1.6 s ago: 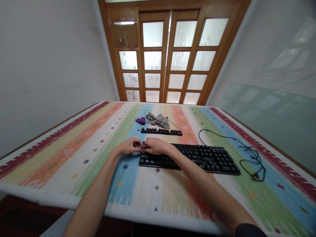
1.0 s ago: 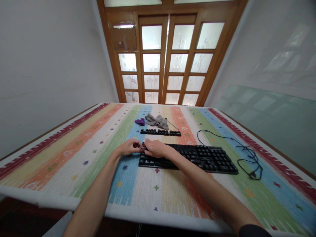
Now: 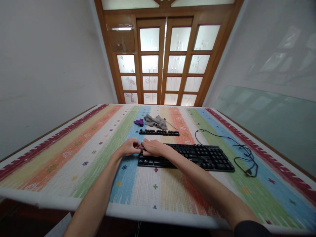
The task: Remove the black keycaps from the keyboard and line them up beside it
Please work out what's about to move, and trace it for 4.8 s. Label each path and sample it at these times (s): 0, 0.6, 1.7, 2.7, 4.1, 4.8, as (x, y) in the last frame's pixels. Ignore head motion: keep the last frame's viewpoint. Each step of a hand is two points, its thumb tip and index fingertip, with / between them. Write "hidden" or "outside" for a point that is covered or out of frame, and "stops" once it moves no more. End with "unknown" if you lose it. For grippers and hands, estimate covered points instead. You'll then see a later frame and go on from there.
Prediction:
thin metal prying tool: hidden hidden (149, 138) (141, 136) (154, 128) (168, 114)
left hand: (141, 152)/(139, 150) (142, 152)/(140, 150) (142, 150)/(144, 148) (143, 153)/(141, 149) (136, 134)/(136, 135) (138, 136)/(138, 135)
right hand: (143, 152)/(144, 148) (143, 143)/(145, 146) (145, 139)/(147, 144) (138, 138)/(141, 142) (150, 125)/(150, 131) (164, 110)/(162, 117)

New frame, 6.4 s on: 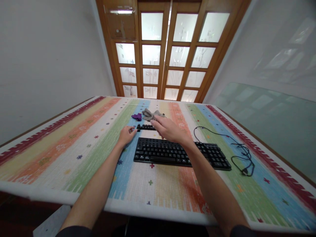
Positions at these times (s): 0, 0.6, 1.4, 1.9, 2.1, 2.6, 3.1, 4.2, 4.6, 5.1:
thin metal prying tool: (154, 117) (144, 139) (150, 130) (149, 133) (145, 137) (145, 132) (148, 126) (154, 124) (156, 120) (160, 116)
left hand: (137, 130)/(135, 129) (143, 138)/(140, 141) (143, 146)/(145, 145) (145, 149)/(144, 147) (145, 148)/(141, 148) (145, 148)/(143, 146) (145, 144)/(144, 143) (142, 133)/(142, 130) (136, 136)/(136, 135) (136, 135)/(135, 133)
right hand: (151, 122)/(153, 129) (146, 142)/(147, 144) (143, 135)/(149, 138) (139, 135)/(146, 138) (136, 138)/(144, 141) (140, 134)/(143, 136) (142, 128)/(146, 132) (150, 126)/(151, 127) (151, 123)/(151, 125) (153, 121)/(153, 122)

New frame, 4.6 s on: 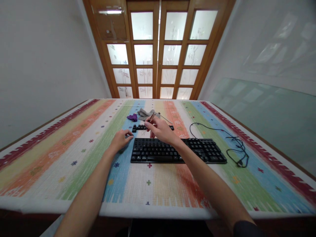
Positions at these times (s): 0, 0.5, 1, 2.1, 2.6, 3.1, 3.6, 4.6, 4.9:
thin metal prying tool: (150, 119) (153, 115) (151, 115) (146, 130) (147, 131) (146, 133) (145, 134) (149, 125) (149, 125)
black keycap: (127, 135) (131, 133) (136, 131) hidden hidden hidden hidden hidden hidden
left hand: (133, 137)/(132, 136) (132, 136)/(132, 134) (139, 132)/(140, 131) (139, 133)/(138, 134) (142, 139)/(141, 141) (142, 139)/(142, 141) (142, 139)/(141, 141) (140, 138)/(144, 130) (145, 139)/(144, 133)
right hand: (145, 123)/(146, 125) (147, 121)/(147, 122) (145, 121)/(146, 122) (143, 137)/(145, 137) (142, 138)/(146, 138) (143, 140)/(145, 140) (141, 139)/(144, 140) (146, 126)/(146, 129) (146, 129)/(144, 131)

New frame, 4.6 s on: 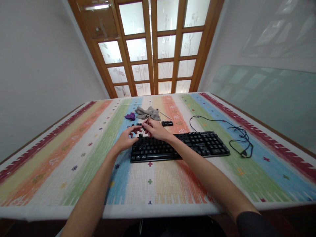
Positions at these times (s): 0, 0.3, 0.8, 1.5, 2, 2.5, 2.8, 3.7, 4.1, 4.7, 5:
thin metal prying tool: (146, 122) (146, 123) (147, 122) (150, 118) (148, 120) (147, 124) (147, 128) (147, 131) (145, 133) (147, 128) (150, 123)
black keycap: (141, 136) (139, 135) (134, 133) (137, 131) (136, 130) hidden hidden hidden hidden hidden hidden
left hand: (138, 137)/(142, 129) (143, 138)/(142, 132) (140, 134)/(139, 132) (140, 132)/(141, 133) (139, 131)/(140, 131) (138, 130)/(138, 127) (141, 135)/(141, 136) (140, 137)/(142, 140) stops
right hand: (143, 124)/(143, 127) (143, 127)/(141, 129) (144, 125)/(144, 127) (147, 121)/(147, 124) (145, 123)/(146, 126) (143, 132)/(146, 134) (144, 135)/(147, 137) (143, 139)/(145, 141) (140, 140)/(146, 142) (143, 132)/(146, 137) (146, 128)/(147, 133)

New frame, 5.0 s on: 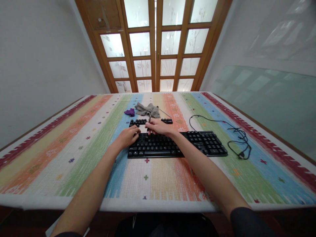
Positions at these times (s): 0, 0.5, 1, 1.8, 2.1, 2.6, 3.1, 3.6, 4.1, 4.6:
thin metal prying tool: (149, 120) (149, 118) (148, 118) (150, 116) (152, 113) (155, 107) (156, 106) (155, 107) stops
black keycap: hidden (143, 131) (142, 132) (144, 129) (141, 127) (143, 128) (141, 125) stops
left hand: (138, 134)/(141, 134) (144, 134)/(144, 125) (145, 135)/(145, 128) (145, 131)/(142, 127) (141, 129)/(141, 127) (143, 130)/(144, 130) (141, 126)/(141, 128) stops
right hand: (145, 124)/(146, 129) (145, 122)/(144, 125) (144, 123)/(145, 128) (147, 119)/(146, 122) (150, 115)/(148, 119) (151, 110)/(149, 114) (151, 109)/(149, 114) (150, 110)/(149, 115) (149, 111)/(148, 116) (149, 112)/(149, 118)

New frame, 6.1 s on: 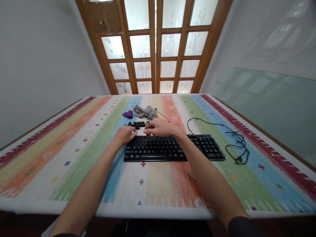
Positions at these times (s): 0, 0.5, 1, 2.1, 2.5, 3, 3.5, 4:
thin metal prying tool: (148, 126) (148, 128) (145, 131) (143, 128) (148, 134) (145, 129) (145, 126) (148, 124)
left hand: (137, 132)/(135, 134) (141, 136)/(139, 138) stops
right hand: (144, 133)/(147, 137) (144, 136)/(147, 140) (141, 141)/(144, 142) (140, 134)/(143, 135) (147, 142)/(149, 139) (142, 137)/(147, 136) (143, 132)/(146, 133) (145, 128)/(148, 132)

